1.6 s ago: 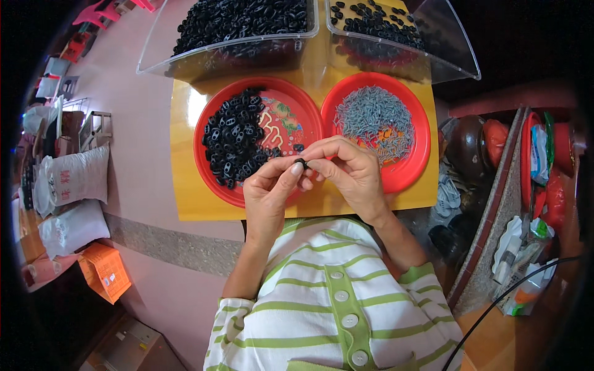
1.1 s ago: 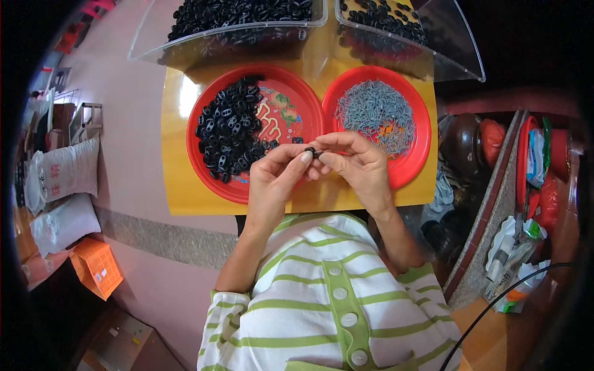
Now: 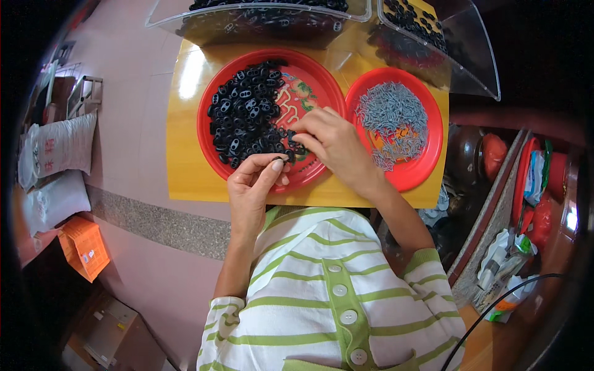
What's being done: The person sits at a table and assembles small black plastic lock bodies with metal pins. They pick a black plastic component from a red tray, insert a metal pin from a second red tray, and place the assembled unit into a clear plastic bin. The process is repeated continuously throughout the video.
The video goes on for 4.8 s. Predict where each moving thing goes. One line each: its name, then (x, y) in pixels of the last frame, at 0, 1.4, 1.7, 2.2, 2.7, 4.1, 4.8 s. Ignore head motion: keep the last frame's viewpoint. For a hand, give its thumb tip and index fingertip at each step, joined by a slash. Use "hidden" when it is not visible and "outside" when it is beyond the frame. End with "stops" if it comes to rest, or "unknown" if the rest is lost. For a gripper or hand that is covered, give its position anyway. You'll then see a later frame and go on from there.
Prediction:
small black plastic lock insert: (282, 159) hidden (285, 159) (311, 141) (316, 134) (310, 134) (316, 134)
black oval plastic lock body: hidden hidden (288, 124) (324, 121) (323, 126) (320, 130) (323, 132)
right hand: (301, 138)/(303, 131) (296, 132)/(292, 119) (296, 130)/(291, 118) (332, 126)/(325, 114) (336, 131)/(330, 120) (330, 137)/(325, 125) (335, 137)/(332, 127)

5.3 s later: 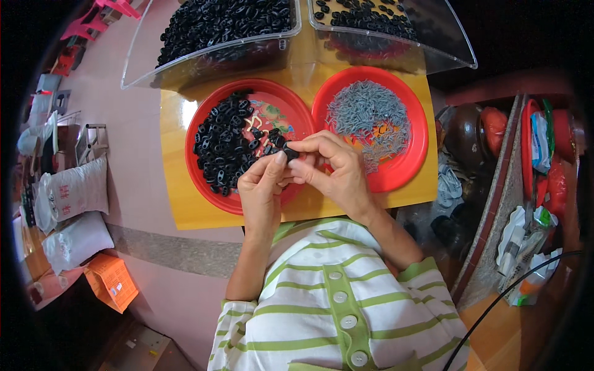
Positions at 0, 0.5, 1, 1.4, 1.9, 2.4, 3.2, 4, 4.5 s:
black oval plastic lock body: (291, 153) (290, 152) (290, 150) (294, 152) (292, 146) (290, 147) (291, 151) (296, 169) (324, 105)
left hand: (276, 157)/(287, 157) (277, 158)/(287, 159) (285, 161)/(289, 153) (287, 161)/(292, 154) (282, 156)/(289, 148) (283, 157)/(287, 148) (280, 156)/(287, 148) (288, 174)/(286, 164) (273, 157)/(269, 140)
right hand: (299, 163)/(296, 148) (299, 164)/(294, 142) (301, 156)/(300, 145) (303, 159)/(300, 145) (302, 155)/(300, 138) (299, 149)/(297, 142) (299, 164)/(296, 143) (297, 177)/(297, 167) (329, 116)/(332, 96)

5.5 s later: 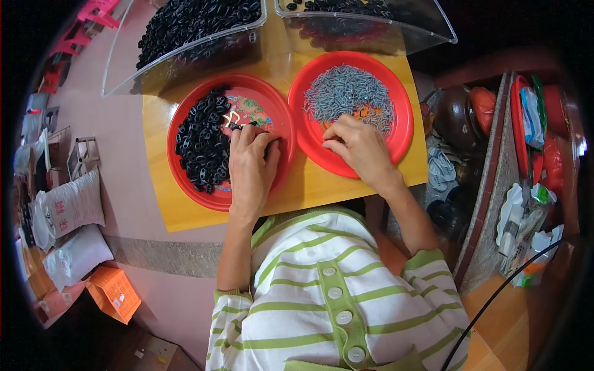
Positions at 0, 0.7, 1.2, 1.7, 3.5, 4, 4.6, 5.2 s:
small black plastic lock insert: hidden (275, 152) (279, 149) (280, 148) (260, 161) (262, 158) (265, 153) (267, 146)
small metal pin: hidden hidden (285, 149) (286, 143) (268, 158) hidden hidden hidden
left hand: (274, 146)/(273, 136) (267, 158)/(271, 151) (277, 154)/(275, 147) (273, 151)/(278, 146) (259, 167)/(261, 160) (257, 172)/(256, 167) (266, 159)/(265, 154) (264, 152)/(265, 145)
right hand: (331, 142)/(335, 138) (328, 137)/(325, 127) (297, 151)/(295, 143) (296, 140)/(293, 134) (275, 152)/(273, 145) (275, 141)/(267, 129) (287, 138)/(281, 124) (290, 137)/(282, 127)

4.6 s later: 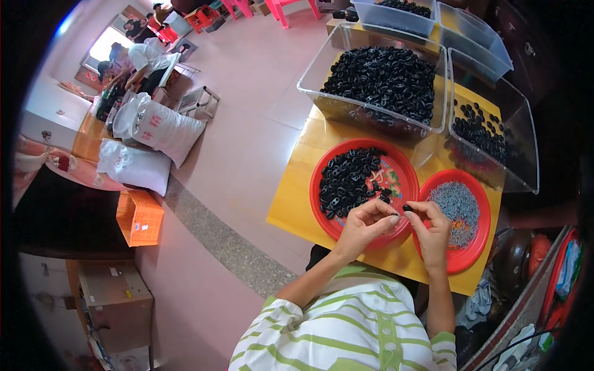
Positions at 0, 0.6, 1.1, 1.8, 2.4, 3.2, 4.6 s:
black oval plastic lock body: (407, 208) (413, 211) (407, 207) (404, 208) (403, 207) (409, 206) (474, 166)
left hand: (394, 220)/(394, 217) (397, 215)/(399, 211) (393, 212)/(395, 209) (394, 213)/(396, 210) (394, 212)/(397, 207) (399, 204)/(404, 210) (384, 197)/(389, 188)
right hand: (409, 215)/(412, 204) (417, 215)/(414, 206) (415, 213)/(412, 204) (411, 213)/(411, 203) (410, 214)/(409, 206) (407, 217)/(416, 203) (473, 175)/(477, 167)

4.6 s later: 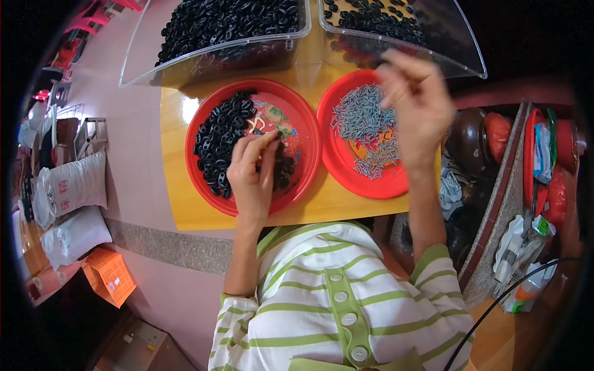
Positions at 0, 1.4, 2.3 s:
left hand: (272, 146)/(273, 133) (316, 180)/(323, 174) (289, 167)/(292, 157)
right hand: (382, 74)/(386, 61) (355, 146)/(357, 141) (311, 160)/(305, 155)

